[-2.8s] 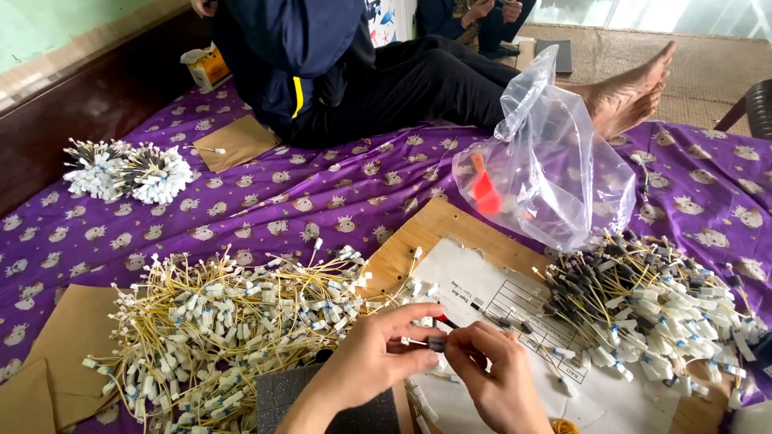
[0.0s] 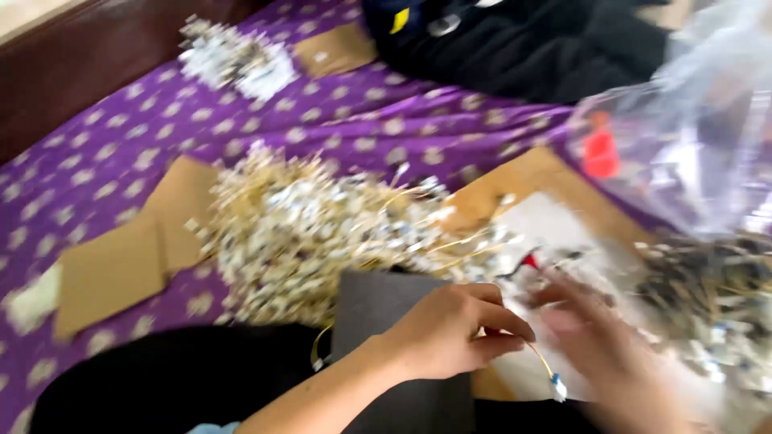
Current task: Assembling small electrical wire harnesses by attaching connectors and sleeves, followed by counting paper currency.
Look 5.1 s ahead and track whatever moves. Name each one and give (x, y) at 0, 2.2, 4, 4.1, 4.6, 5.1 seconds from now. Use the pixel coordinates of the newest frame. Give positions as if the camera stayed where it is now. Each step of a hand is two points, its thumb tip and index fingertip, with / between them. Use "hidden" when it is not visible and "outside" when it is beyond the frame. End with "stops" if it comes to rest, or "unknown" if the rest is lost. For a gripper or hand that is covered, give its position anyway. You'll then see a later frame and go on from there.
dark gray foam sheet: (386, 332) (386, 332) (386, 332) (386, 332) (386, 332) (370, 328)
yellow wire with white connectors: hidden hidden hidden hidden (515, 267) (529, 281)
right hand: (497, 367)/(483, 338) outside (506, 289)/(502, 263) (518, 297)/(515, 269) (537, 292)/(522, 272) (532, 283)/(522, 269)

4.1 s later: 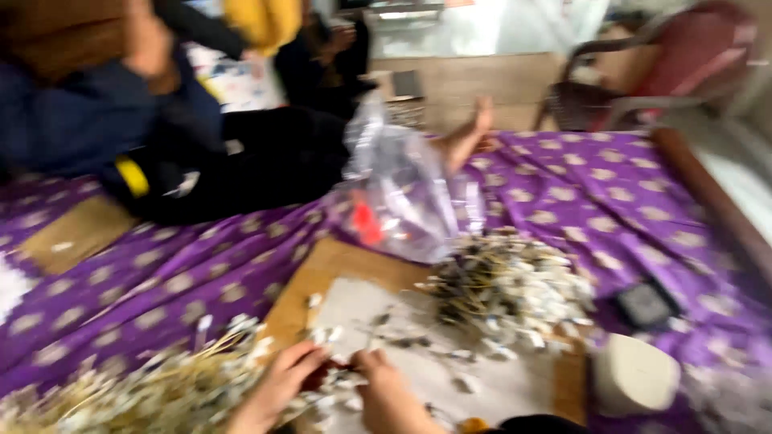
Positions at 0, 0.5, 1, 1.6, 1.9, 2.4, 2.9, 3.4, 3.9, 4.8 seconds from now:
yellow wire with white connectors: hidden (330, 377) (343, 387) (342, 393) (341, 395) (340, 390) (339, 388) (336, 383) (321, 380) (315, 396)
small gray foam strip: hidden hidden hidden hidden (329, 431) (335, 413) (331, 381) (331, 378) (312, 373) (304, 393)
left hand: (321, 355)/(328, 360) (287, 396)/(293, 404) outside outside outside (330, 425)/(329, 423) (329, 386)/(325, 393) (330, 368)/(319, 394) (272, 367)/(322, 380) (264, 366)/(302, 361)
right hand: (357, 392)/(343, 367) (358, 388)/(341, 375) (343, 390)/(335, 377) (343, 390)/(334, 382) (344, 392)/(335, 378) (347, 390)/(337, 376) (344, 385)/(336, 380) (341, 386)/(333, 383) (330, 385)/(329, 384) (321, 397)/(320, 397)

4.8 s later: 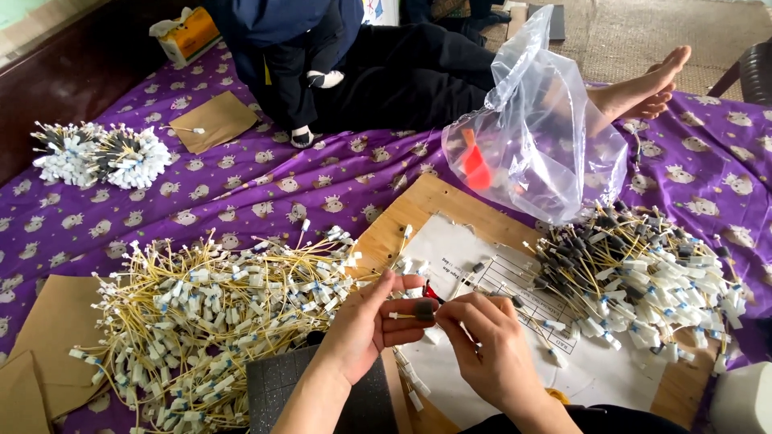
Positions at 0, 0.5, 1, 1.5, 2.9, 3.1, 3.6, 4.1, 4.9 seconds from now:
dark gray foam sheet: (302, 400) (302, 400) (302, 400) (302, 400) (309, 403) (311, 401) (314, 409) (325, 413) (314, 401)
yellow wire with white connectors: (434, 316) (445, 333) hidden hidden hidden hidden hidden hidden hidden
small gray foam strip: (425, 310) (438, 331) hidden hidden hidden hidden hidden hidden hidden
yellow wire with white connectors: hidden hidden hidden (451, 338) (443, 317) (443, 316) (441, 320) (441, 319) (445, 325)
left hand: (393, 274)/(423, 280) (437, 344)/(453, 299) (401, 339)/(414, 336) (446, 392)/(456, 356) (403, 393)/(404, 387) (408, 400)/(410, 390) outside/(409, 426) outside (463, 369)/(463, 354)
right hand: (441, 318)/(439, 318) (448, 326)/(458, 343) (529, 294)/(531, 272) (444, 308)/(440, 333) (463, 309)/(451, 308) (464, 309)/(451, 306) (467, 323)/(456, 318) (465, 323)/(454, 322) (457, 318)/(454, 279)

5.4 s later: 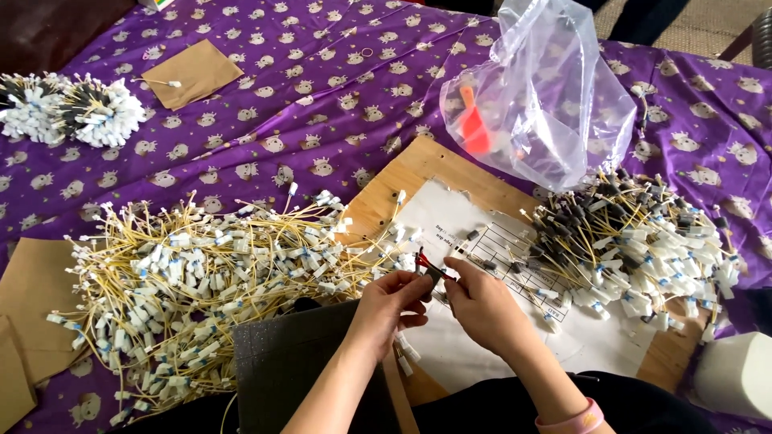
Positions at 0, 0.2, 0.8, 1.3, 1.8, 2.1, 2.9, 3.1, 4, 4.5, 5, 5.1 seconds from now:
yellow wire with white connectors: (442, 291) (440, 290) (439, 282) (436, 281) (428, 278) (435, 287) hidden hidden hidden hidden hidden hidden
yellow wire with white connectors: (391, 222) (391, 222) (391, 222) (391, 222) (391, 222) (391, 222) (391, 222) (391, 222) (429, 267) (439, 286) stops
left hand: (429, 280)/(425, 287) (429, 276)/(425, 283) (427, 277)/(421, 303) (423, 271)/(435, 257) (393, 240)/(418, 233) (429, 296)/(437, 251) (370, 241)/(377, 237) (372, 248)/(363, 261) (415, 240)/(402, 261) (353, 337)/(376, 295) (354, 338)/(371, 302) (353, 338)/(374, 302)
right hand: (450, 282)/(445, 262) (449, 280)/(445, 260) (448, 277)/(451, 279) (446, 279)/(445, 278) (440, 281)/(436, 283) (440, 287)/(447, 301) (537, 232)/(568, 204) (539, 229)/(578, 192) (449, 277)/(435, 262) (455, 292)/(434, 283) (441, 282)/(432, 273) (440, 283)/(431, 273)

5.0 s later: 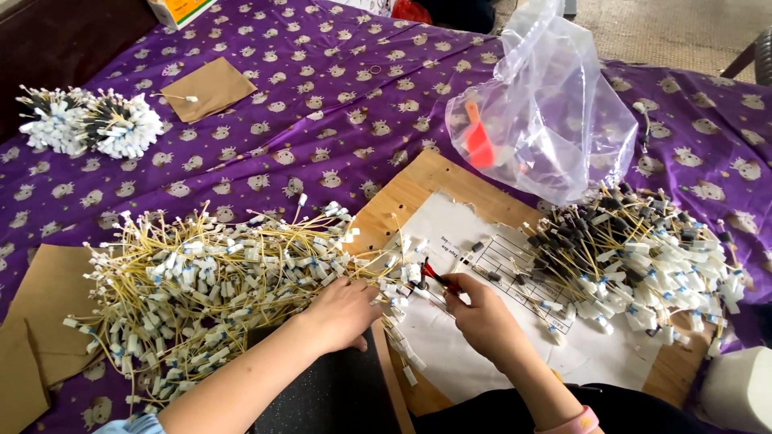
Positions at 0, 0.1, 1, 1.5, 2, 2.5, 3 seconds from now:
small gray foam strip: hidden hidden (425, 289) (436, 288) (438, 290) (431, 267) (435, 281)
left hand: (360, 348)/(377, 313) (359, 349)/(380, 313) (419, 297)/(421, 290) (432, 290)/(431, 291) (438, 285)/(428, 302) (398, 240)/(439, 268) (433, 283)/(430, 269)
right hand: (446, 294)/(438, 286) (445, 295)/(437, 285) (450, 292)/(442, 290) (451, 293)/(441, 294) (455, 298)/(454, 287) stops

